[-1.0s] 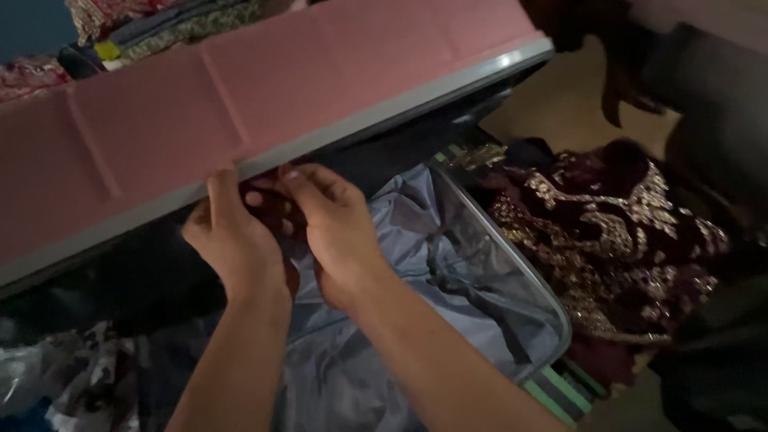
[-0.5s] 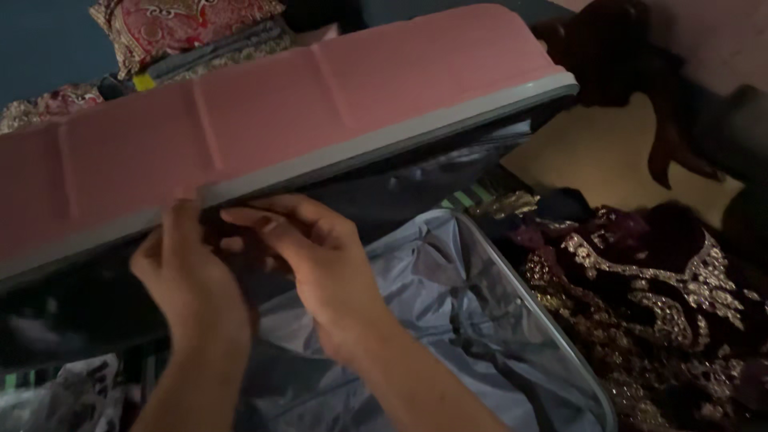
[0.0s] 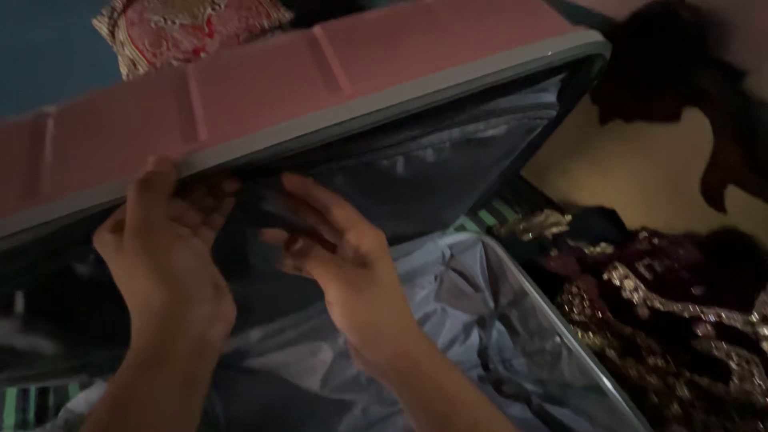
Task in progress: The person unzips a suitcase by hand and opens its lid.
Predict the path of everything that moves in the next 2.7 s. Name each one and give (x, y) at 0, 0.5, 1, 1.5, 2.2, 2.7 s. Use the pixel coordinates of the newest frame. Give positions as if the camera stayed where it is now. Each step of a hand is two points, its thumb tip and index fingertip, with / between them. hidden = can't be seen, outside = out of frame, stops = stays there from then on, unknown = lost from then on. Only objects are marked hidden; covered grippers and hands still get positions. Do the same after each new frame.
pink suitcase lid: (282, 168) (253, 182) (261, 151) (262, 146) (239, 157) (258, 163)
left hand: (154, 158)/(180, 217) (143, 138)/(174, 153) (125, 112)/(147, 127) (87, 79)/(107, 84) (174, 116)/(191, 127) (268, 239)/(237, 229)
right hand: (293, 238)/(292, 179) (264, 198)/(254, 138) (276, 185)/(250, 116) (207, 276)/(226, 184) (272, 249)/(258, 241) (274, 220)/(258, 209)

